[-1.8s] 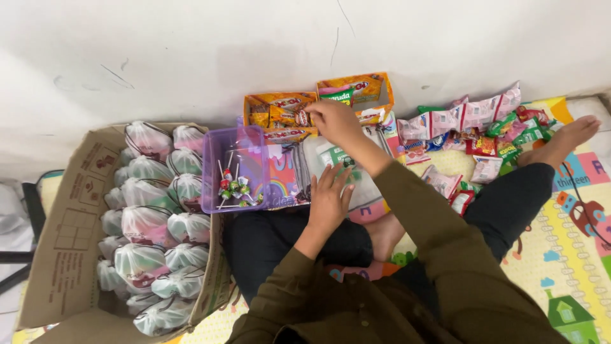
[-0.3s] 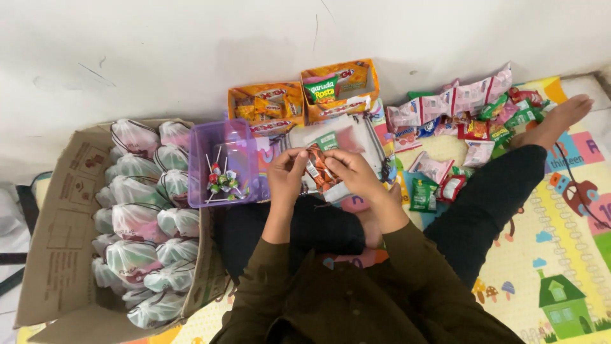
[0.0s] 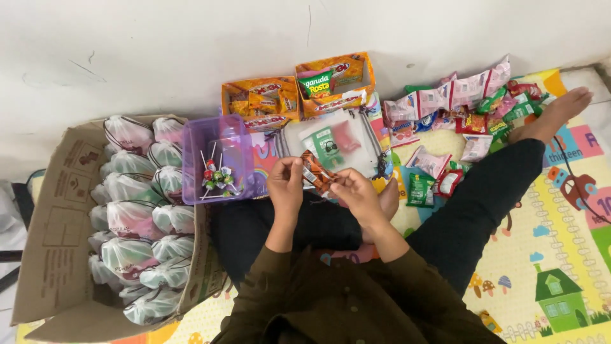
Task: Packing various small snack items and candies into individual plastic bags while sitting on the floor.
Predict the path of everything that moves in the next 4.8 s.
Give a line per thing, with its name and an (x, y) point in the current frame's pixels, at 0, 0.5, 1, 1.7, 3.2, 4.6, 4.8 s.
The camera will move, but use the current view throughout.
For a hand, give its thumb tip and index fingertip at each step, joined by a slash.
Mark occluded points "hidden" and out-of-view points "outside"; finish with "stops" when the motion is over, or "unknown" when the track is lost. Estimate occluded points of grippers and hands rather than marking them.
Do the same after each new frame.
orange-brown wrapped snack bar: (316, 172) (343, 178) (334, 188) (350, 206) (357, 186) (352, 151) (350, 148)
left hand: (300, 160)/(301, 161) (317, 167)/(323, 160) (317, 181)/(313, 164) (340, 196)/(337, 185) (343, 192)/(350, 185) stops
right hand: (333, 183)/(334, 175) (354, 186)/(359, 185) (345, 207)/(347, 201) (358, 216)/(359, 204) (360, 194)/(362, 194) (351, 182)/(351, 170) (349, 181)/(347, 169)

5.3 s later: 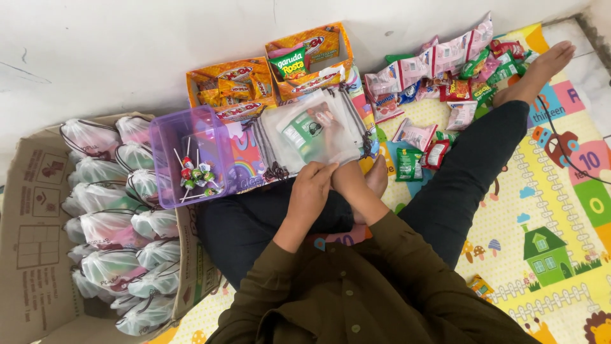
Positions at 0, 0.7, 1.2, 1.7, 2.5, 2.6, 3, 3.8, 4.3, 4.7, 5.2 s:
green lollipop: hidden hidden hidden hidden (321, 193) (322, 191) (322, 194) (336, 180) (327, 166) hidden hidden
translucent drawstring bag with green snack: (315, 130) (304, 122) (306, 128) stops
left hand: (327, 173)/(337, 164) (299, 155)/(306, 145) (197, 159)/(208, 165) (197, 168)/(202, 161) (306, 189)/(315, 188) (312, 192)/(317, 189) (312, 191)/(309, 179) (315, 183)/(310, 151) (320, 164)/(328, 148) (323, 167)/(329, 151) (326, 168)/(331, 151)
right hand: (327, 162)/(329, 155) (308, 170)/(309, 163) (326, 177)/(318, 172) (342, 170)/(334, 163) (325, 197)/(322, 202) (328, 197)/(326, 201) (329, 198)/(328, 192) (349, 196)/(347, 189) (332, 168)/(327, 163) (322, 162)/(322, 161) (322, 147)/(317, 145)

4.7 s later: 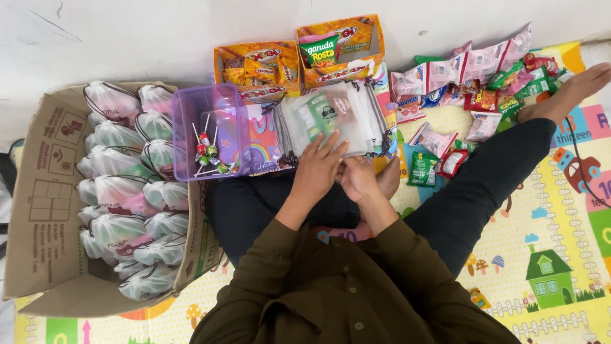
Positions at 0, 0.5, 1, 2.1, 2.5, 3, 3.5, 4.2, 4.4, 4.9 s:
translucent drawstring bag with green snack: (327, 118) (326, 119) (325, 119) (329, 128) (309, 113) (340, 153) (334, 134) (327, 130) stops
left hand: (341, 160)/(350, 144) (343, 161)/(351, 144) (341, 160)/(350, 143) (302, 146)/(325, 118) (309, 129)/(292, 100) (313, 144)/(314, 152) (311, 116)/(307, 120) (278, 109)/(287, 97) (273, 107)/(283, 103) (243, 106)/(251, 104)
right hand: (339, 155)/(339, 154) (341, 140)/(336, 137) (331, 136)/(329, 132) (366, 153)/(357, 145) (341, 101)/(336, 96) (378, 135)/(371, 141) (367, 120)/(372, 115) (381, 111)/(381, 100) (391, 111)/(389, 105) (422, 111)/(417, 108)

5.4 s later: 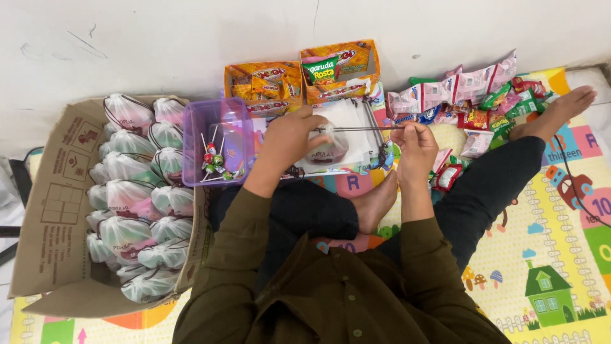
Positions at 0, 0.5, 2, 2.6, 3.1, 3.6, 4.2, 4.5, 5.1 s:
translucent drawstring bag with green snack: (325, 145) (336, 152) (64, 251) (115, 264) stops
left hand: (329, 138)/(325, 125) (339, 134)/(337, 123) (71, 267)/(51, 237) (125, 282)/(115, 261) (122, 213)/(113, 187) (289, 158)/(294, 156) (310, 163)/(314, 164) (332, 171)/(326, 168) (346, 179)/(335, 173)
right hand: (411, 127)/(407, 125) (332, 176)/(347, 136) (328, 158)/(325, 130) (345, 166)/(340, 144) (358, 159)/(357, 141) (336, 178)/(331, 160) (344, 176)/(344, 165) (327, 191)/(322, 178) (347, 199)/(348, 190)

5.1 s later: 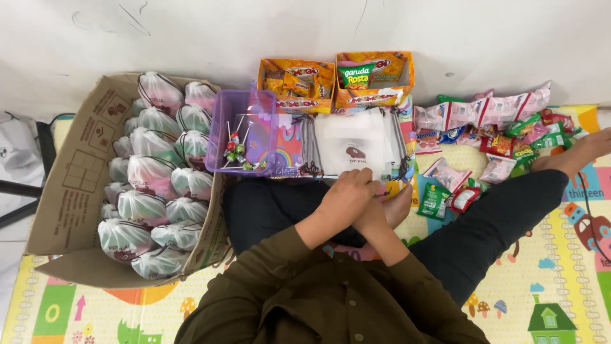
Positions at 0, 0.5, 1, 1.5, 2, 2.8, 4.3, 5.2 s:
translucent drawstring bag with bear print: (353, 148) (342, 141) stops
red Garuda Rosta packet: (496, 145) (496, 145) (496, 145) (496, 145) (496, 145) (505, 145) (364, 167) (366, 183)
left hand: (363, 188)/(353, 180) (351, 168)/(349, 169) (374, 175)/(378, 159) (393, 168)/(399, 153) (396, 162)/(404, 148) (392, 161)/(401, 147) (345, 161)/(344, 157) (341, 180)/(344, 181)
right hand: (359, 208)/(362, 199) (350, 195)/(342, 186) (454, 172)/(455, 163) (450, 154)/(454, 147) (468, 154)/(469, 149) (487, 141)/(500, 133) (380, 183)/(382, 164) (396, 195)/(390, 185)

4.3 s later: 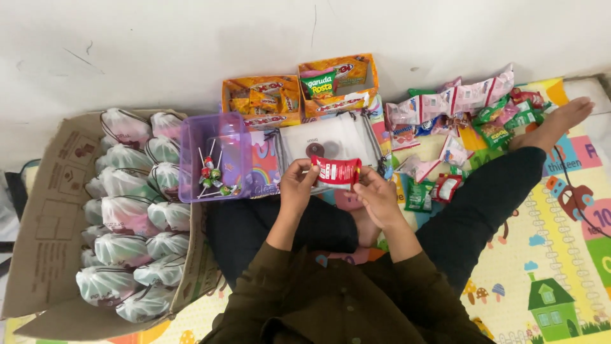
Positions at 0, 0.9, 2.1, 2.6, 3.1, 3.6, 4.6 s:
translucent drawstring bag with bear print: (315, 148) (315, 148) (321, 149) (325, 152) (328, 151) stops
red Garuda Rosta packet: (336, 172) (341, 188) (351, 202) (354, 181) (340, 167) (333, 151) (334, 136)
left hand: (317, 169)/(315, 164) (316, 188)/(319, 188) (327, 178)/(328, 174) (342, 188)/(343, 183) (342, 186)/(344, 182) (341, 188)/(344, 183) (322, 192)/(334, 183)
right hand: (353, 186)/(353, 166) (372, 195)/(365, 185) (371, 215)/(377, 202) (363, 196)/(377, 194) (350, 190)/(352, 181) (344, 189)/(348, 185) (338, 174)/(339, 167)

